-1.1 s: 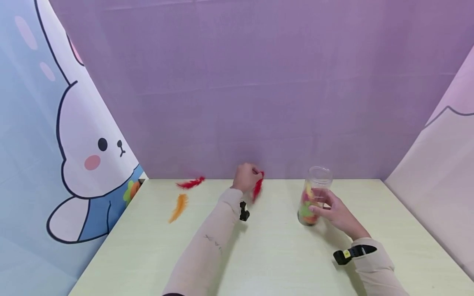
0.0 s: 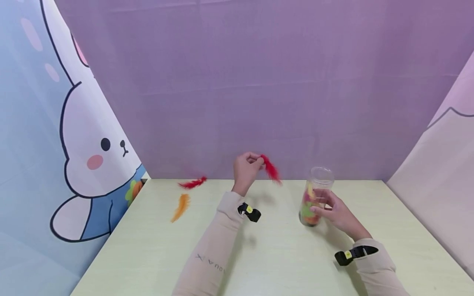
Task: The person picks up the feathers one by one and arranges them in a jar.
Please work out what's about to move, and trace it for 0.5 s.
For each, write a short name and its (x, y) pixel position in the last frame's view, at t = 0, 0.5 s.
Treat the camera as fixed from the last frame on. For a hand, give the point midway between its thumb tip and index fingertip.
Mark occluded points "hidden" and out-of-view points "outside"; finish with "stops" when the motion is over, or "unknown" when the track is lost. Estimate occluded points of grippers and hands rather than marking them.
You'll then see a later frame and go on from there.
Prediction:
broad red feather: (271, 169) (278, 162)
left hand: (262, 159) (268, 152)

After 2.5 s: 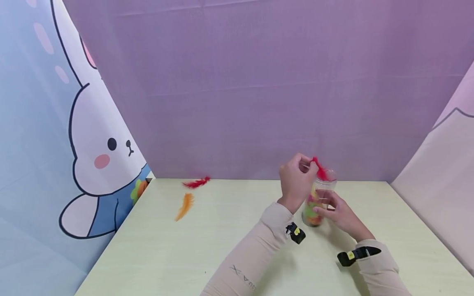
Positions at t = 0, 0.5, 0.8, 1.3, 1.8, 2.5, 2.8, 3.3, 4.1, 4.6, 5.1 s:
broad red feather: (321, 171) (323, 176) (325, 183) (325, 189) (317, 192) stops
orange feather: (186, 206) (186, 206) (186, 206) (186, 206) (186, 206) (186, 206) (186, 206) (186, 206) (186, 206) (191, 198) (198, 181)
left hand: (313, 162) (317, 168) (319, 170) (321, 174) (316, 172) (283, 184) (260, 185) (216, 178) (183, 195) (185, 202) (194, 186)

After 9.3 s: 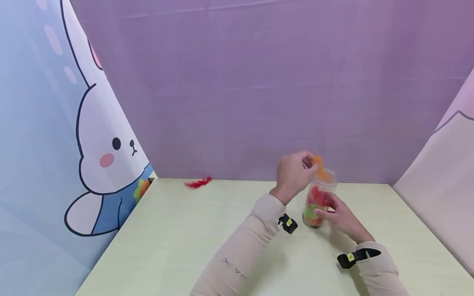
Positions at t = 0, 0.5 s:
left hand: (316, 164) (322, 174)

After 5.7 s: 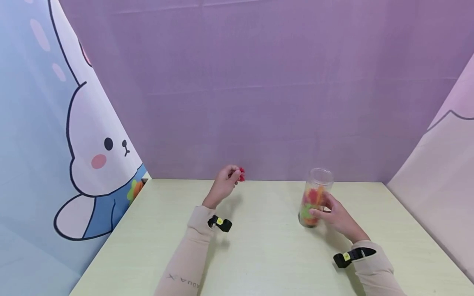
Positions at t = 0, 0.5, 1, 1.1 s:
slender red feather: (242, 174) (253, 175) (268, 170) (272, 168)
left hand: (239, 172) (250, 172) (263, 165) (266, 163)

